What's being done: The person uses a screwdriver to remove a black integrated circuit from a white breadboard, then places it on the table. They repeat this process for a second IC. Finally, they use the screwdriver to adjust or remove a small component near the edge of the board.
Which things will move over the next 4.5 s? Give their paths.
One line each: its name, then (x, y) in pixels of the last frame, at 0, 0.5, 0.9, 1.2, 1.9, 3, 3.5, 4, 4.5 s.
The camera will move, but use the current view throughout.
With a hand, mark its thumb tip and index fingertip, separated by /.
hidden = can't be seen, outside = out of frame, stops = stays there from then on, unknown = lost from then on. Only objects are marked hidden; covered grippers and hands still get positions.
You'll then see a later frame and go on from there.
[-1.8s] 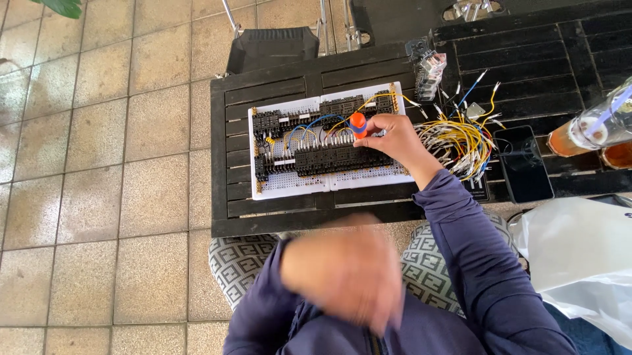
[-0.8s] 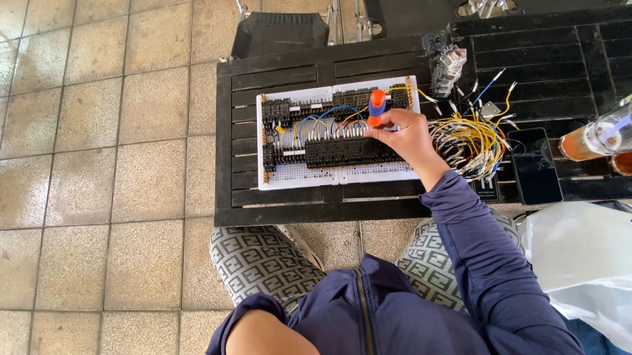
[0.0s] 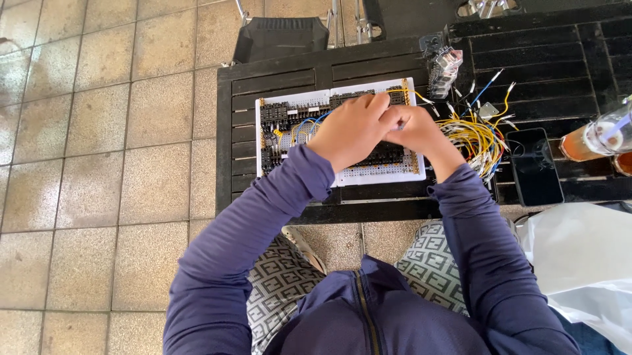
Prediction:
orange and blue screwdriver: (399, 124) hidden hidden hidden (379, 115) (371, 118) (373, 109) (374, 112) (365, 113)
left hand: (388, 121)/(390, 113) (389, 117)/(375, 105) (389, 121)/(372, 94) (389, 114)/(368, 93) (386, 112)/(386, 79) (370, 121)/(379, 85) (385, 117)/(378, 79) (389, 120)/(390, 84) (374, 116)/(377, 86)
right hand: (378, 135)/(382, 129) (371, 123)/(376, 120) (372, 124)/(372, 116) (373, 117)/(378, 123) (451, 105)/(446, 84) (389, 132)/(378, 118) (365, 135)/(370, 132) (371, 120)/(376, 136) (375, 129)/(371, 119)

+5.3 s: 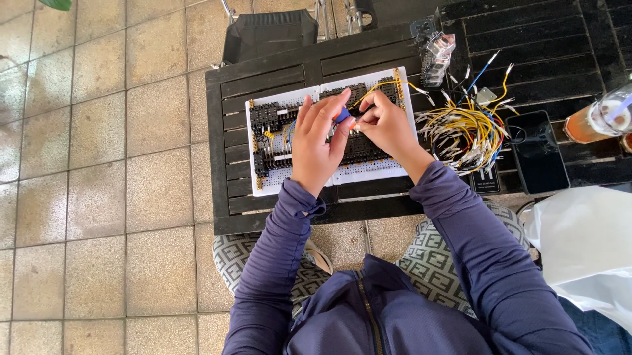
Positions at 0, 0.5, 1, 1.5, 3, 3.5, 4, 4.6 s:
orange and blue screwdriver: (343, 116) (355, 121) hidden hidden hidden (364, 116) (354, 114) (357, 118)
left hand: (351, 118)/(348, 91) (357, 127)/(367, 100) (375, 114)/(372, 94) (376, 120)/(375, 71) (360, 116)/(368, 90) (361, 123)/(368, 90) (344, 119)/(358, 88) (357, 123)/(365, 100)
right hand: (360, 127)/(360, 111) (360, 126)/(360, 117) (362, 121)/(365, 117) (362, 114)/(362, 121) (351, 129)/(349, 127) (366, 125)/(366, 128) (353, 134)/(355, 131) (353, 134)/(357, 132)

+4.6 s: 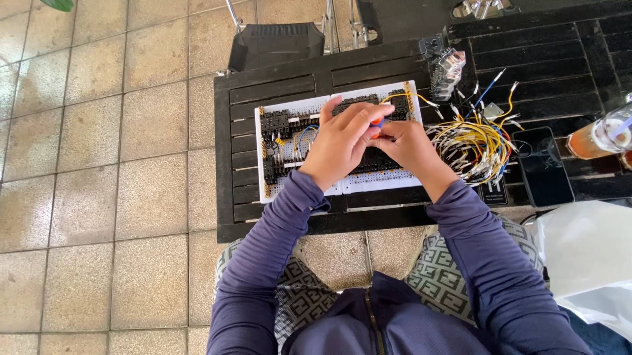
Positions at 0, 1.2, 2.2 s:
orange and blue screwdriver: (376, 124) (365, 123) (363, 119)
left hand: (381, 128)/(391, 105) (364, 124)/(373, 77) (380, 127)/(382, 89)

